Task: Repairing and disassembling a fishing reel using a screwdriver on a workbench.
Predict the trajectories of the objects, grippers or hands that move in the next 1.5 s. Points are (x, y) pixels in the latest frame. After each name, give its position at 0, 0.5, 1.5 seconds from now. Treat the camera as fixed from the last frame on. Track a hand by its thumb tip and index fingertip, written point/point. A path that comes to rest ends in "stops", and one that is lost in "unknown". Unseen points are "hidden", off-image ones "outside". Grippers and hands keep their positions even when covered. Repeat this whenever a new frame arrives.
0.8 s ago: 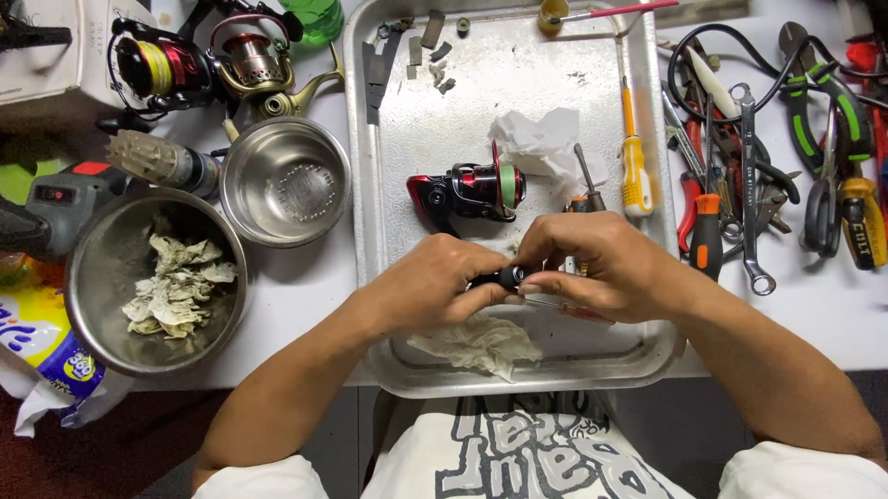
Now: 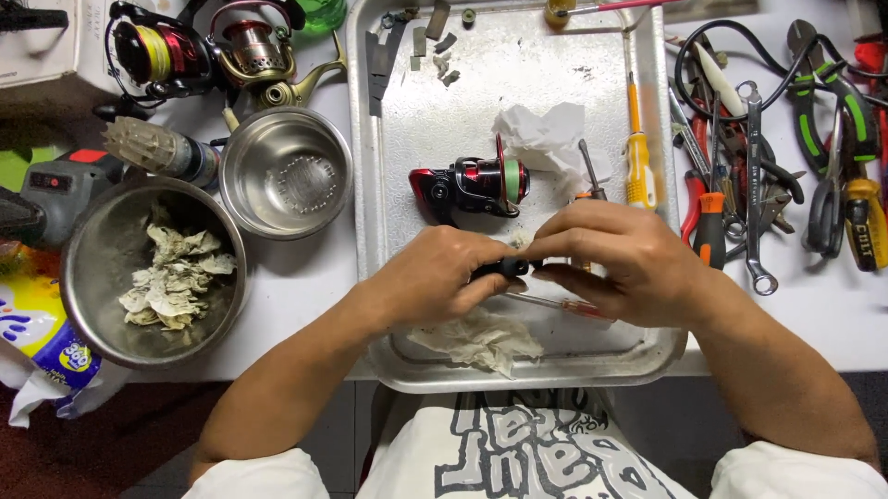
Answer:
black reel handle with knob: (505, 269) (509, 284) (516, 291)
small black knob cap: (536, 263) (552, 236) (544, 240)
left hand: (512, 280)/(516, 275) (516, 296)/(543, 267) (511, 298)/(520, 269)
right hand: (537, 268)/(525, 260) (556, 250)/(562, 232) (525, 293)/(521, 279)

